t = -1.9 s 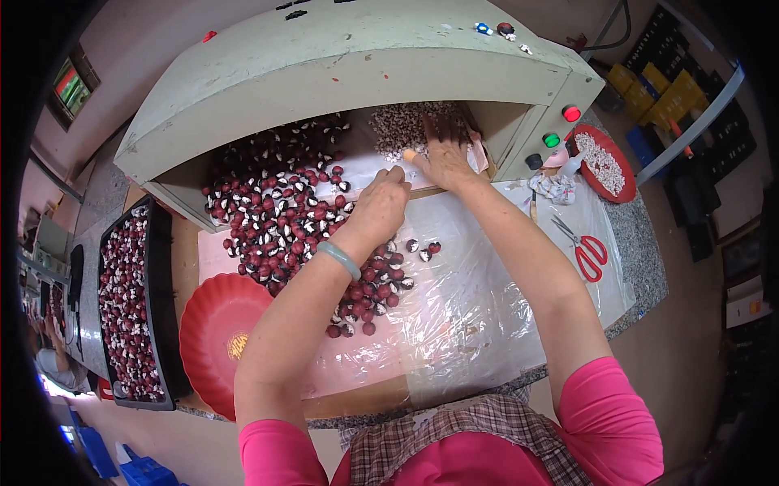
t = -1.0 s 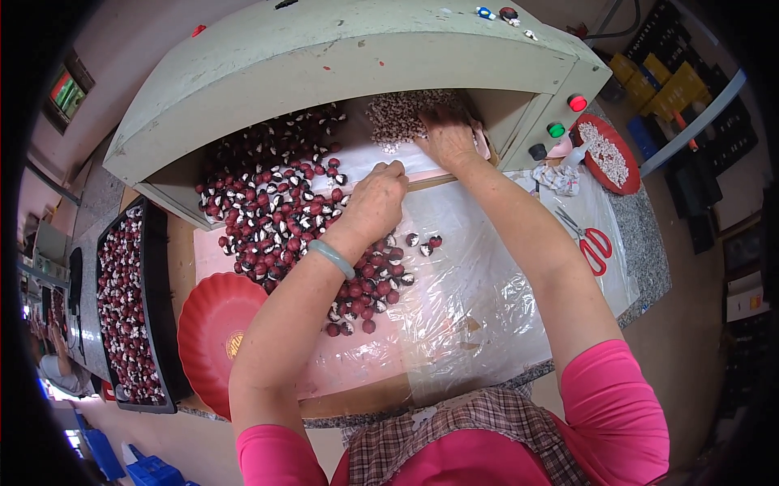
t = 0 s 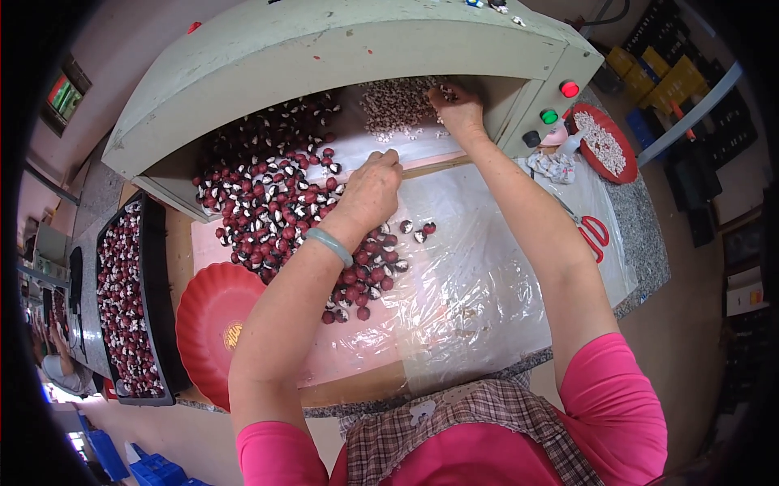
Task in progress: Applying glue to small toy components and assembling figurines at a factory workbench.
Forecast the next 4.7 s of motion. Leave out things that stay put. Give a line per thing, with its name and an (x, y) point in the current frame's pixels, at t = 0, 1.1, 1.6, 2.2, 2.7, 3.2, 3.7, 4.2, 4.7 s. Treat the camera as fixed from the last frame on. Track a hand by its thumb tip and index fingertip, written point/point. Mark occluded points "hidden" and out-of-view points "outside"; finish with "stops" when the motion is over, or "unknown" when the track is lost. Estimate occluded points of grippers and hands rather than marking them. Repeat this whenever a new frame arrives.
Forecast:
clear glue bottle with purple nozzle: hidden (516, 186) (516, 186) (516, 186) (516, 186) (516, 186) (513, 179) (525, 214) (511, 308)
handful of small white toy parts: (446, 97) (466, 259) stops
maroon, black and white figurine head: (430, 227) (430, 227) (430, 227) (430, 227) (430, 227) (430, 227) (422, 235) (412, 243) (442, 336)
left hand: (388, 178)/(396, 171) outside/(549, 484) outside outside outside (423, 273)/(433, 265) (413, 235)/(423, 224) (410, 255)/(417, 236) (435, 345)/(440, 317)
right hand: (432, 89)/(440, 88) (461, 240)/(460, 234) (497, 228)/(484, 211) (504, 238)/(489, 214) (516, 319)/(519, 309) (482, 260)/(481, 229) (508, 195)/(524, 166) (523, 221)/(527, 192) (520, 311)/(504, 287)

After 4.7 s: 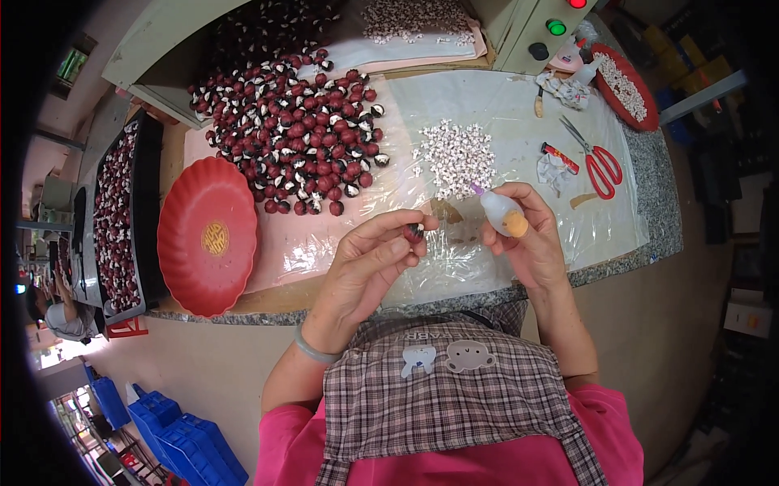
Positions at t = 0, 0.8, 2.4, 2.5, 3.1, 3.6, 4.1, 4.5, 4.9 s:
clear glue bottle with purple nozzle: (500, 210) (510, 233) (487, 264) (487, 264) (524, 211) (510, 200) (502, 205) (476, 237) (471, 245)
maroon, black and white figurine head: (415, 232) (421, 250) (423, 252) (423, 252) (414, 251) (413, 254) (414, 249) (419, 251) (425, 257)
left hand: (405, 240)/(416, 211) (408, 254)/(421, 229) (413, 256)/(424, 233) (413, 256)/(424, 233) (404, 254)/(417, 233) (404, 256)/(415, 236) (406, 255)/(415, 231) (416, 261)/(420, 237) (423, 266)/(426, 243)
right hand: (511, 216)/(495, 192) (515, 240)/(518, 190) (475, 277)/(498, 228) (475, 278)/(498, 229) (518, 226)/(518, 189) (498, 198)/(502, 189) (486, 206)/(491, 194) (445, 249)/(443, 245) (440, 255)/(442, 253)

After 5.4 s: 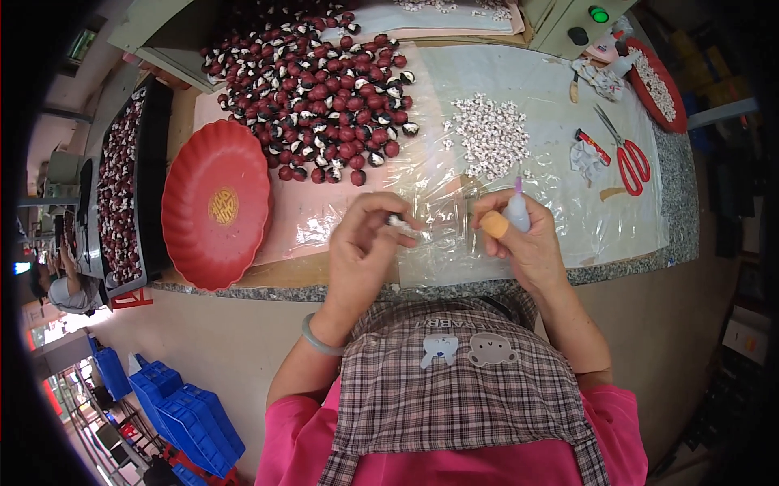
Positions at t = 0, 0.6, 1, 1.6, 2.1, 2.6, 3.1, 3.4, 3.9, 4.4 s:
clear glue bottle with purple nozzle: (517, 211) (517, 220) (513, 219) (527, 215) (520, 224) (523, 226) (549, 191) (516, 183) (528, 204) (507, 234)
maroon, black and white figurine head: hidden (370, 185) (423, 219) (431, 223) (431, 226) (433, 226) (425, 227) (421, 224) (433, 226) (444, 233)
left hand: (394, 233)/(402, 207) (373, 192)/(370, 176) (418, 230)/(429, 199) (424, 231)/(434, 204) (424, 233)/(434, 208) (424, 232)/(434, 208) (418, 232)/(431, 211) (416, 228)/(431, 209) (428, 230)/(444, 211) (439, 241)/(451, 220)
right hand: (483, 216)/(477, 206) (523, 200)/(498, 190) (515, 214)/(506, 189) (525, 223)/(532, 174) (507, 233)/(523, 188) (508, 239)/(528, 194) (525, 192)/(531, 176) (505, 181)/(510, 165) (498, 206)/(499, 198) (467, 240)/(473, 233)

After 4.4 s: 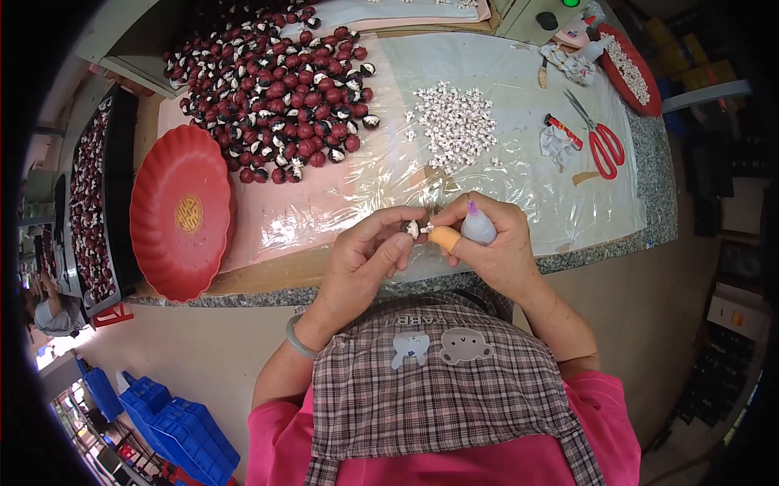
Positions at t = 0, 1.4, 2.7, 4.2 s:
clear glue bottle with purple nozzle: (477, 226) (477, 205) (494, 205) (508, 216)
maroon, black and white figurine head: (411, 228) (390, 243) hidden hidden
left hand: (407, 237)/(418, 214) (389, 218)/(408, 212) (335, 166)/(329, 148) (396, 222)/(405, 205)
right hand: (436, 235)/(441, 226) (486, 201)/(446, 200) (492, 206)/(462, 194) (506, 220)/(515, 164)

